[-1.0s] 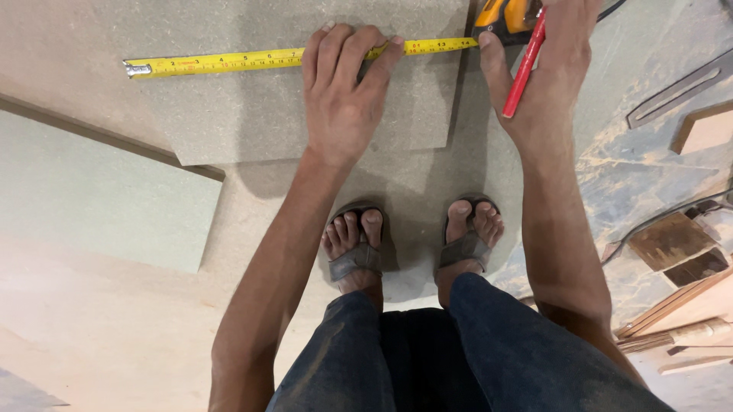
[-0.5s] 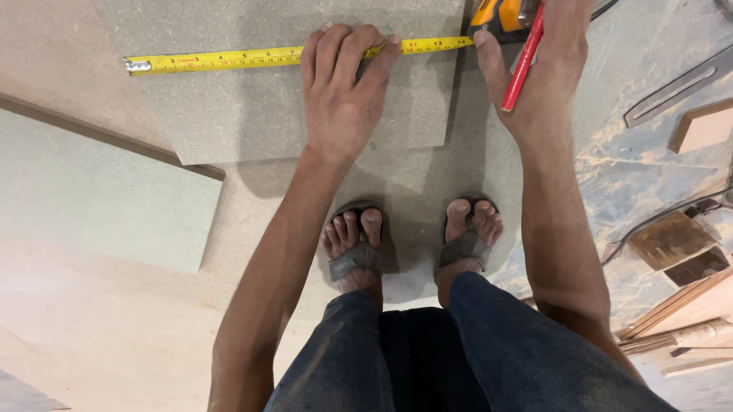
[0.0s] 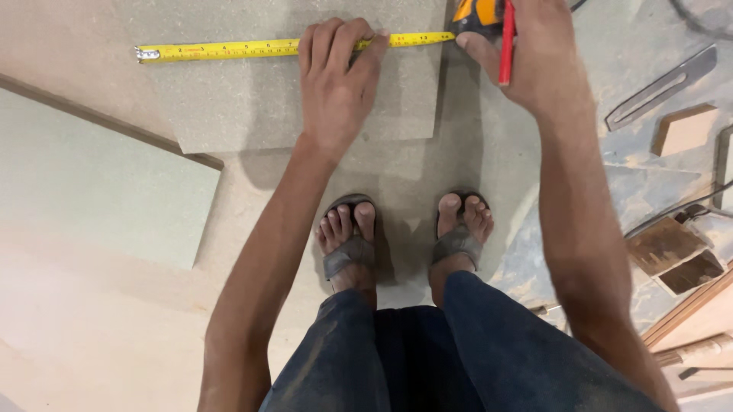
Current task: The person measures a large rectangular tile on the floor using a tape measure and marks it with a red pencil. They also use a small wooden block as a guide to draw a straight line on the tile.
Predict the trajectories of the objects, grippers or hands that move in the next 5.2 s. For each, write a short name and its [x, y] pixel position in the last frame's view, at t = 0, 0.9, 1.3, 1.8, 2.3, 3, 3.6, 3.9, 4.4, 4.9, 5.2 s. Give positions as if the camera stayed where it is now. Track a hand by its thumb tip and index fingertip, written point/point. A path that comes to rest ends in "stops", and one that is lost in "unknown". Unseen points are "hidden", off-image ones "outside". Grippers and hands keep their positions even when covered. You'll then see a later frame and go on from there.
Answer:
yellow and black tape measure: [478, 14] [476, 94] [550, 38] hidden hidden [547, 53] [519, 64] [519, 109] [594, 193] [528, 217] [528, 217]
red pencil: [507, 39] [511, 101] [567, 71] hidden hidden [547, 34] [534, 38] [531, 71] [624, 165] [599, 209] [577, 219]
small wooden block: hidden hidden hidden hidden hidden [522, 29] [494, 54] [497, 79] [584, 166] [564, 189] [564, 189]
left hand: [378, 58]/[383, 40] [378, 101]/[387, 77] [231, 80]/[169, 43] [217, 62]/[152, 28] [214, 64]/[153, 29] [214, 65]/[154, 31] [212, 66]/[154, 33] [221, 70]/[167, 37] [345, 53]/[307, 9] [452, 2]/outside outside
right hand: [470, 48]/[496, 3] [455, 108]/[489, 97] [537, 43]/[574, 24] unknown

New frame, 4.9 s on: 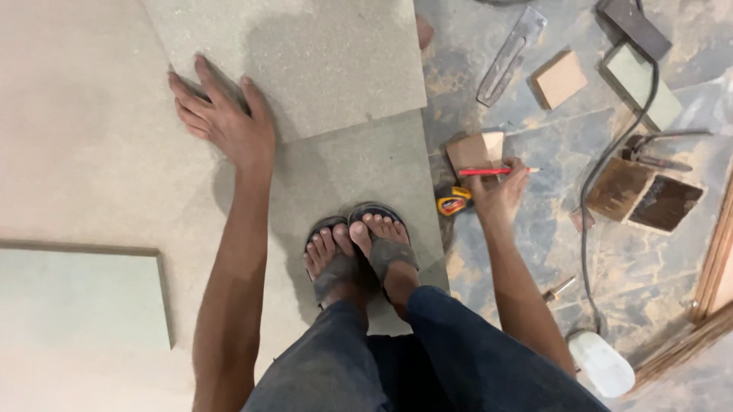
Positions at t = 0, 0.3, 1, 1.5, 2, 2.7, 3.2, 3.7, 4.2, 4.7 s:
yellow and black tape measure: [455, 201] [455, 201] [453, 217] [488, 168] [348, 137] [455, 83] [466, 77] [437, 67] [408, 71] [411, 67]
red pencil: [497, 172] [490, 188] [465, 216] [518, 189] [357, 143] [478, 72] [488, 54] [455, 46] [424, 51] [427, 43]
left hand: [242, 70]/[188, 42] [257, 57]/[192, 25] [350, 138]/[333, 104] [419, 160]/[427, 134] [315, 104]/[341, 101] [231, 128]/[239, 138] [231, 131]/[226, 149] [200, 144]/[201, 165] [173, 150]/[171, 167] [332, 138]/[313, 105]
right hand: [468, 167]/[507, 149] [466, 186]/[504, 171] [438, 219]/[461, 207] [481, 186]/[516, 184] [330, 155]/[341, 124] [443, 82]/[463, 52] [464, 59]/[494, 36] [421, 50]/[451, 34] [396, 59]/[422, 43] [400, 54]/[425, 41]

